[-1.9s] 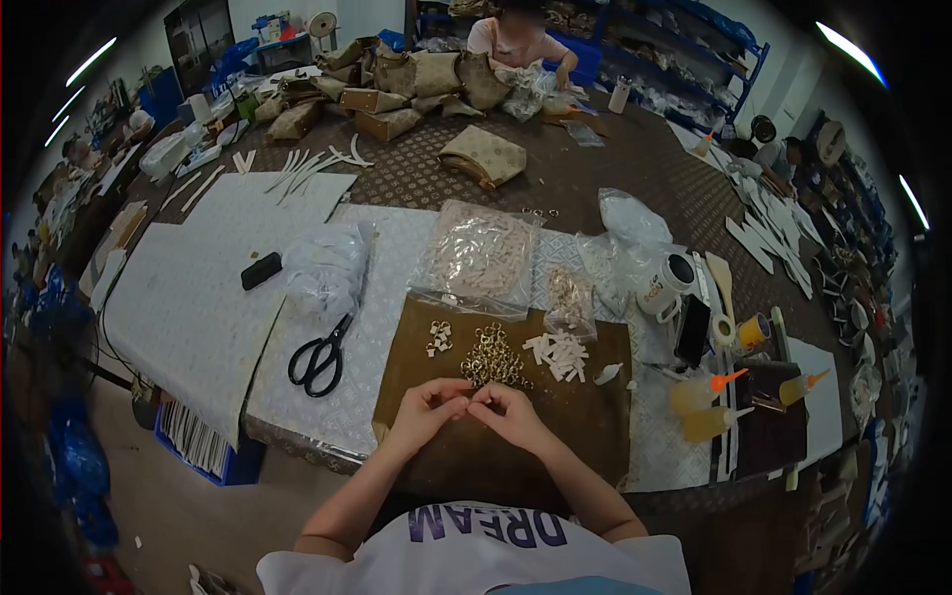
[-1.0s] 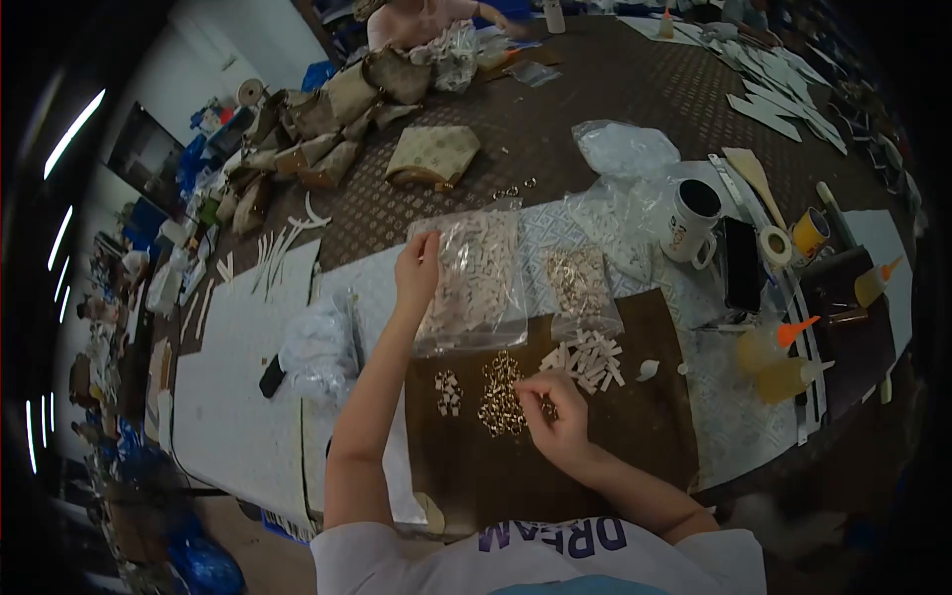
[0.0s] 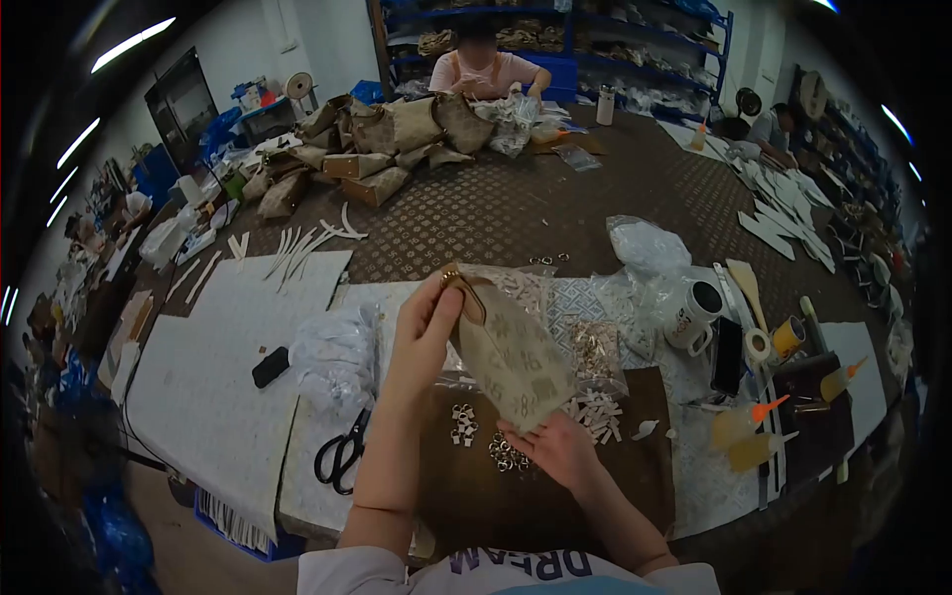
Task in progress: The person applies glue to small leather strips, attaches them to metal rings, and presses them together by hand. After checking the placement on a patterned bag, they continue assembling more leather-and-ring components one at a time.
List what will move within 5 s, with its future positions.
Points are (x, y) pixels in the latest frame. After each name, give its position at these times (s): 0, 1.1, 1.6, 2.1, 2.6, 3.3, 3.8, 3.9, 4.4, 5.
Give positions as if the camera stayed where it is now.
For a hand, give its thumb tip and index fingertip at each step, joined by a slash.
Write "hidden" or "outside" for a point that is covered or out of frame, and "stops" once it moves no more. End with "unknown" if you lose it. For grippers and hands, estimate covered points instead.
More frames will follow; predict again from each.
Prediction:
beige patterned bag with brown trim: (510, 351) (508, 380) (508, 380) (510, 378) (510, 378) (507, 379) (516, 368) (522, 361) (538, 346) (563, 342)
left hand: (456, 287)/(473, 275) (501, 369)/(495, 315) (506, 373)/(496, 321) (508, 374)/(495, 324) (507, 370)/(497, 322) (519, 368)/(494, 327) (513, 366)/(502, 319) (510, 365)/(503, 315) (509, 358)/(501, 303) (506, 335)/(489, 282)
right hand: (550, 403)/(525, 396) (541, 394)/(505, 390) (539, 393)/(502, 386) (538, 393)/(503, 384) (535, 391)/(501, 384) (532, 393)/(500, 391) (551, 386)/(511, 378) (562, 384)/(519, 372) (571, 386)/(540, 368) (538, 399)/(548, 375)

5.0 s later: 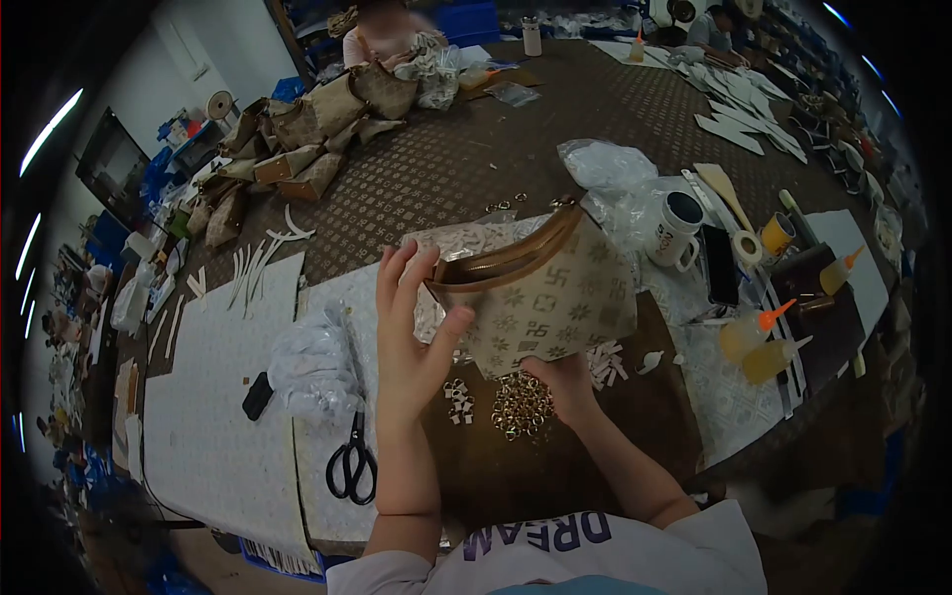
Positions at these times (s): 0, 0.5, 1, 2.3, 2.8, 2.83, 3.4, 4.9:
beige patterned bag with brown trim: (537, 293) (554, 322) (550, 320) (550, 315) (548, 317) (548, 317) (548, 319) (490, 276)
left hand: (465, 308)/(430, 252) (500, 335)/(493, 308) (503, 340)/(497, 321) (489, 329)/(492, 304) (483, 322)/(485, 303) (484, 322)/(485, 303) (477, 343)/(485, 312) (407, 280)/(409, 276)
right hand: (526, 362)/(531, 332) (563, 358)/(568, 329) (543, 354)/(559, 318) (536, 357)/(550, 329) (531, 361)/(549, 330) (530, 363)/(547, 332) (560, 353)/(565, 317) (545, 359)/(541, 333)

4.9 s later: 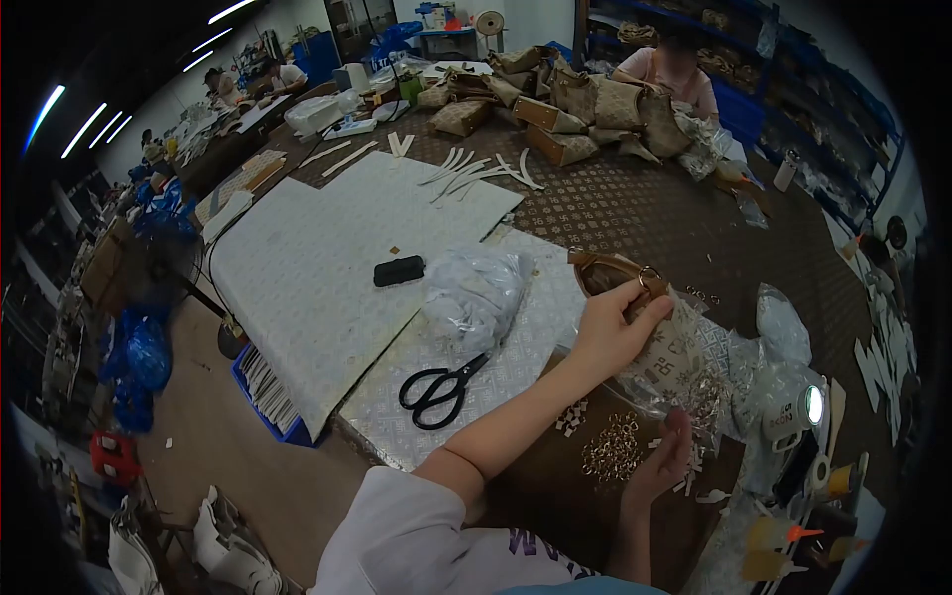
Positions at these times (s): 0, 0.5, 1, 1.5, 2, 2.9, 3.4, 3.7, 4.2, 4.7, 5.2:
beige patterned bag with brown trim: (649, 339) (604, 347) (622, 173) (652, 178) stops
small cream leather strip: hidden (656, 423) (681, 426) (689, 423) (652, 440) (644, 439) (641, 446) (636, 445) (641, 451) (637, 451) (640, 460)
left hand: (669, 304)/(663, 301) (661, 317)/(642, 323) (695, 160)/(686, 161) (630, 379)/(630, 376) (618, 425)/(617, 420) (615, 421)/(618, 413) (632, 442)/(643, 441) (630, 442)/(644, 440) (632, 454)/(644, 450) stops
right hand: (673, 435)/(686, 414) (666, 436)/(667, 418) (676, 436)/(680, 432) (687, 431)/(690, 424) (660, 448)/(660, 439) (651, 446)/(649, 440) (646, 447)/(643, 442) (647, 449)/(645, 444) (645, 454)/(648, 447) (643, 456)/(643, 451) (660, 474)/(662, 468)

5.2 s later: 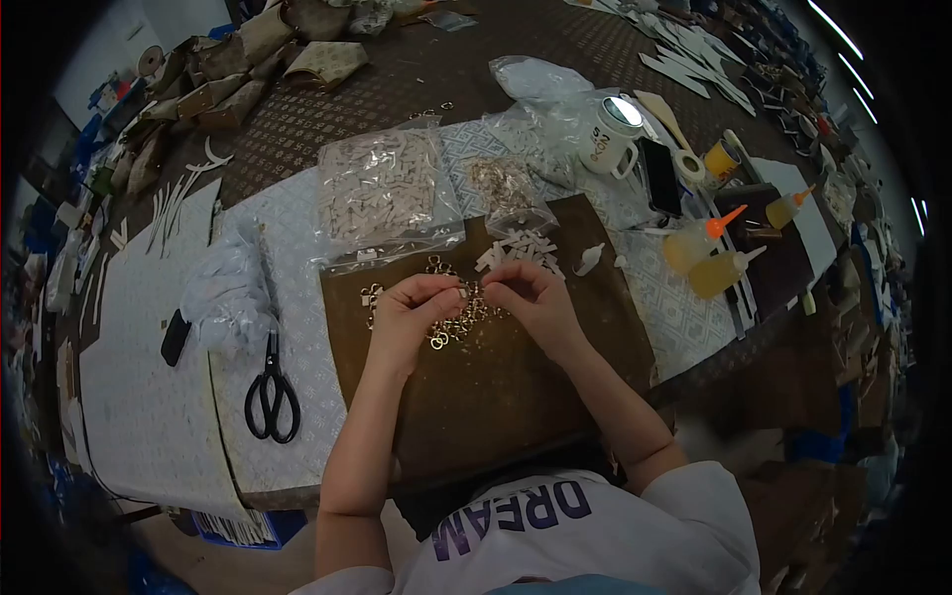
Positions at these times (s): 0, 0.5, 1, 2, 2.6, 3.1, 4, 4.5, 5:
small white glue bottle: (591, 259) (588, 255) (581, 306) (582, 313) stops
small cream leather strip: (463, 293) (494, 312) (502, 312) (515, 334) (519, 339) (515, 338) (522, 342) (524, 339) (516, 334)
gold metal ring clasp: (460, 292) (491, 311) (500, 311) (507, 330) (512, 337) (509, 337) (518, 340) (522, 337) (513, 333)
left hand: (450, 293)/(451, 282) (483, 313)/(485, 301) (490, 314)/(493, 303) (502, 325)/(507, 313) (503, 334)/(510, 325) (499, 331)/(511, 322) (514, 339)/(519, 327) (515, 339)/(517, 326) (507, 332)/(509, 321)
right hand: (493, 288)/(491, 280) (577, 266)/(591, 243) (576, 319)/(577, 296) (531, 340)/(527, 337) (535, 342)/(528, 335) (533, 343)/(523, 337) (531, 349)/(532, 343) (545, 346)/(553, 341) (565, 326)/(573, 300)

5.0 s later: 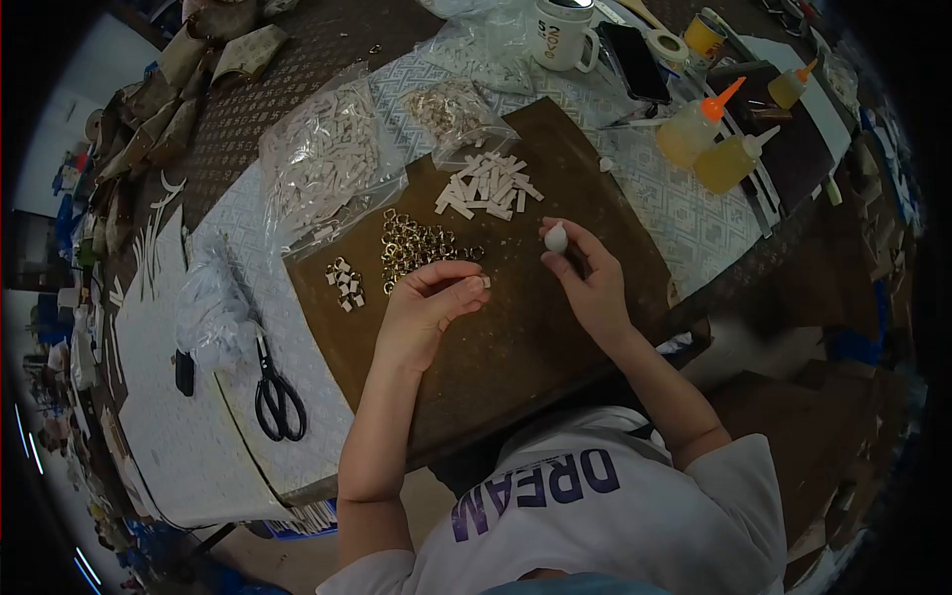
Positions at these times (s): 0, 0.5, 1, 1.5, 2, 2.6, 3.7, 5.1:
small white glue bottle: (556, 238) (532, 274) (527, 274) (538, 266) (539, 261) (577, 204) stops
small cream leather strip: (485, 281) (476, 274) (476, 272) (476, 271) (475, 269) (480, 278) (435, 255) (379, 245)
right hand: (547, 257)/(550, 224) (537, 291)/(531, 255) (535, 291)/(527, 258) (537, 282)/(532, 248) (541, 273)/(535, 244) (571, 218)/(578, 192) (521, 242)/(522, 229) (435, 225)/(420, 224)

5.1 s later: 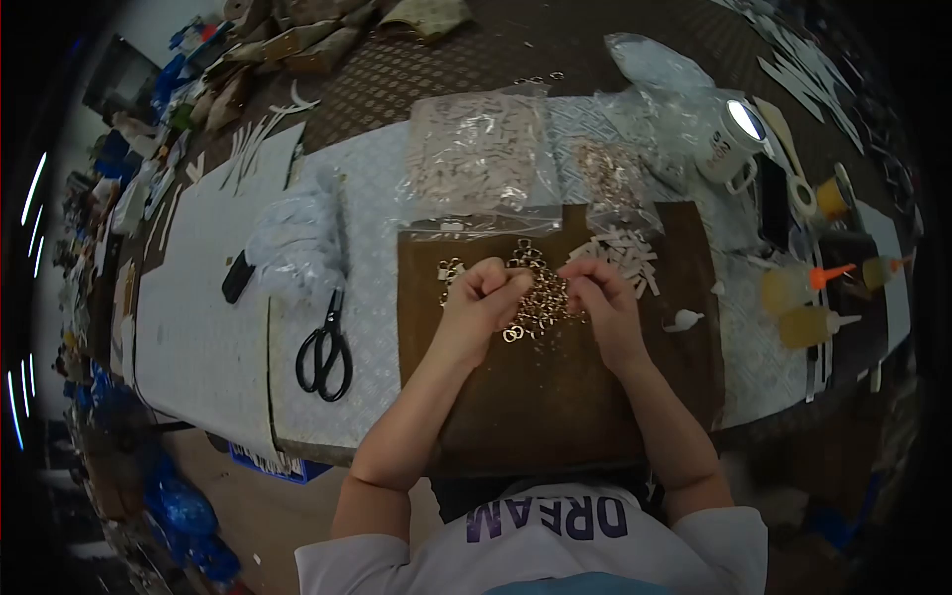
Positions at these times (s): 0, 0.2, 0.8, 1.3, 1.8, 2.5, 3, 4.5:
small cream leather strip: (519, 274) (523, 275) (545, 286) (544, 296) (502, 285) (447, 270) stops
gold metal ring clasp: hidden hidden (544, 286) (543, 296) (502, 280) (449, 259) stops
small cream leather strip: hidden hidden hidden hidden (580, 269) (594, 269) (580, 265) (556, 290)
left hand: (526, 279)/(485, 295) (528, 280)/(490, 295) (538, 287)/(542, 274) (533, 294)/(539, 285) (492, 275)/(488, 266) (572, 330)/(578, 313) (562, 328)/(568, 317) (546, 294)/(550, 279)
right hand: (576, 282)/(563, 275) (574, 279)/(560, 275) (554, 298)/(557, 288) (547, 306)/(554, 309) (592, 274)/(589, 265) (604, 267)/(604, 265) (596, 267)/(589, 260) (564, 298)/(565, 296)

